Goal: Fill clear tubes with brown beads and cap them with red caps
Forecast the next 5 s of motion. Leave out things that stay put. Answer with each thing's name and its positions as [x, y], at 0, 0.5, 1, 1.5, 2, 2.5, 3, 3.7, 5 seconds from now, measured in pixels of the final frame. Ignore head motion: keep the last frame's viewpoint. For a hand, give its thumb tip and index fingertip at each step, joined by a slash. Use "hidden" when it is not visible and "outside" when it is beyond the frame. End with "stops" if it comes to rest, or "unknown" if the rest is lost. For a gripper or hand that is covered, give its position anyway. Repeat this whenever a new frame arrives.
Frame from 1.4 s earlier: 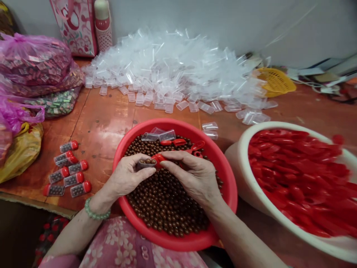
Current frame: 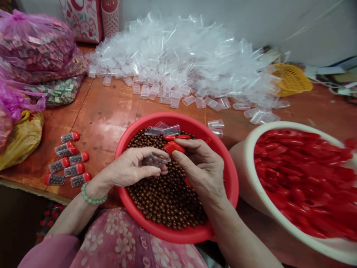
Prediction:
clear plastic tube: [156, 159] [149, 153] [148, 152] [146, 151] [142, 147] [135, 150] [135, 173] hidden hidden
red plastic cap: [174, 149] [173, 149] [162, 140] [152, 142] [147, 140] [138, 144] hidden hidden hidden
left hand: [160, 169]/[168, 158] [159, 164]/[165, 154] [160, 163]/[163, 155] [157, 160]/[159, 157] [157, 156]/[157, 153] [156, 150]/[159, 151] [142, 153]/[141, 168] [106, 136]/[106, 136] [146, 140]/[151, 141]
right hand: [172, 151]/[175, 143] [172, 152]/[175, 143] [164, 146]/[166, 135] [158, 148]/[156, 140] [144, 159]/[148, 133] [141, 160]/[141, 135] [136, 176]/[129, 161] [167, 142]/[163, 135] [163, 144]/[156, 141]

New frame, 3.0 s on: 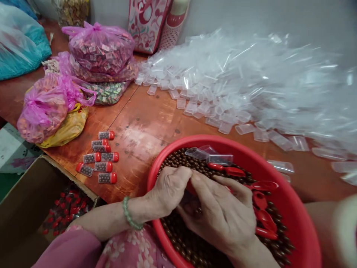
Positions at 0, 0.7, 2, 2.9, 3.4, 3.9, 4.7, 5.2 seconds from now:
clear plastic tube: [191, 195] hidden hidden hidden hidden hidden [122, 161] [122, 161]
clear plastic tube: hidden hidden [202, 160] hidden hidden [209, 185] [218, 180] [209, 178]
clear plastic tube: hidden hidden [203, 162] hidden hidden [215, 200] [202, 192] hidden
left hand: [191, 172]/[188, 189] [145, 141]/[142, 141] [193, 159]/[199, 161] [184, 172]/[179, 175] [175, 190]/[179, 191] [212, 201]/[222, 190] [228, 202]/[230, 186] [227, 193]/[226, 178]
right hand: [176, 194]/[181, 178] [222, 169]/[218, 159] [210, 168]/[201, 163] [202, 173]/[196, 175] [213, 215]/[207, 216] [212, 212]/[206, 198] [193, 195]/[191, 191] [230, 194]/[217, 184]

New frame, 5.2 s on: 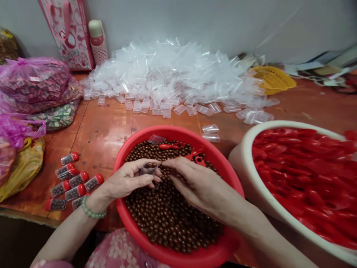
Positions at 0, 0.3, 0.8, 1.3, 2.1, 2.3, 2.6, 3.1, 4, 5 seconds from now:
clear plastic tube: [149, 170] [148, 169] [150, 176] [150, 172] [160, 182] [160, 179] [159, 180] [158, 180] [159, 182] [154, 173]
red plastic cap: hidden hidden hidden hidden [199, 187] [189, 178] [183, 175] [176, 185] [169, 176] [179, 167]
left hand: [158, 179]/[163, 164] [159, 183]/[162, 176] [162, 189]/[162, 180] [160, 179]/[162, 167] [169, 173]/[170, 179] [183, 188]/[173, 183] [181, 188]/[170, 179] [176, 188]/[171, 174] [173, 186]/[177, 167] [170, 178]/[170, 173]
right hand: [170, 176]/[159, 171] [160, 173]/[148, 166] [156, 179]/[161, 177] [170, 193]/[171, 189] [191, 178]/[184, 172] [194, 169]/[191, 162] [191, 165]/[191, 161] [178, 181]/[173, 172] [169, 182]/[165, 175] [180, 170]/[185, 160]

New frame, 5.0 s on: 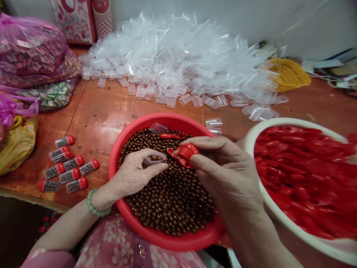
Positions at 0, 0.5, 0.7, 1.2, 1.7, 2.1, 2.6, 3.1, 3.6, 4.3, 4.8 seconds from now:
clear plastic tube: [154, 160] [151, 165] [151, 164] [149, 162] [147, 163] [143, 172] [105, 171] [79, 170] [62, 170] stops
red plastic cap: [187, 153] [157, 156] [157, 155] [152, 154] [150, 156] [149, 155] [110, 159] [85, 161] [67, 162] stops
clear plastic tube: hidden hidden hidden hidden hidden hidden hidden [151, 171] [156, 160] [151, 162] [143, 155]
left hand: [169, 166]/[170, 162] [171, 175]/[169, 177] [170, 173]/[164, 176] [170, 169]/[163, 175] [170, 172]/[169, 177] [152, 140]/[167, 164] [140, 157]/[158, 174] [76, 161]/[69, 156] [135, 162]/[137, 152] [144, 169]/[150, 144] [153, 164]/[156, 146]
right hand: [182, 158]/[189, 148] [159, 161]/[160, 157] [160, 161]/[159, 159] [148, 182]/[150, 150] [147, 173]/[144, 149] [144, 175]/[148, 144] [141, 186]/[140, 164] [163, 166]/[160, 164] [151, 167]/[148, 157] [151, 171]/[144, 158] [165, 139]/[162, 134]

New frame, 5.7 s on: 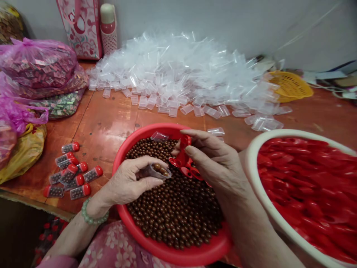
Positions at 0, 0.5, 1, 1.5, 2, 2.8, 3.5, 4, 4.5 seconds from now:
clear plastic tube: [157, 171] [151, 161] [144, 157] [139, 157] [144, 159] [148, 172] [143, 162] stops
red plastic cap: [184, 149] [186, 148] [175, 152] [155, 161] [158, 160] [168, 170] [169, 151] [160, 152] [152, 156]
left hand: [162, 178]/[167, 166] [160, 172]/[163, 164] [159, 163]/[155, 157] [155, 161]/[149, 156] [159, 166]/[154, 160] [164, 183]/[155, 179] [157, 172]/[157, 162] [162, 173]/[163, 166] [160, 170]/[160, 167]
right hand: [183, 148]/[179, 133] [188, 146]/[186, 129] [178, 148]/[179, 137] [162, 167]/[149, 158] [161, 161]/[152, 154] [155, 176]/[158, 173] [163, 153]/[158, 143] [154, 155]/[156, 145] [149, 159]/[146, 151]

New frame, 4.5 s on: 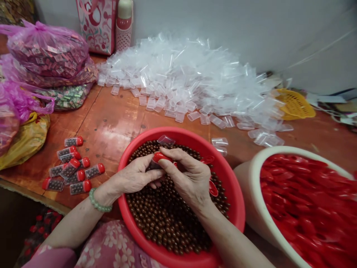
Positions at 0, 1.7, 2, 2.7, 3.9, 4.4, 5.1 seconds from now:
clear plastic tube: [156, 165] [157, 180] [142, 178] [100, 170] [72, 168] stops
red plastic cap: [162, 158] hidden [146, 166] [99, 159] [78, 161] stops
clear plastic tube: [166, 141] [166, 141] [166, 141] [166, 141] [164, 142] [163, 158] [161, 193]
right hand: [160, 161]/[157, 152] [146, 178]/[147, 161] [143, 178]/[147, 156] [167, 158]/[167, 153] [164, 146]/[164, 143] [159, 169]/[159, 173] [154, 179]/[154, 184]

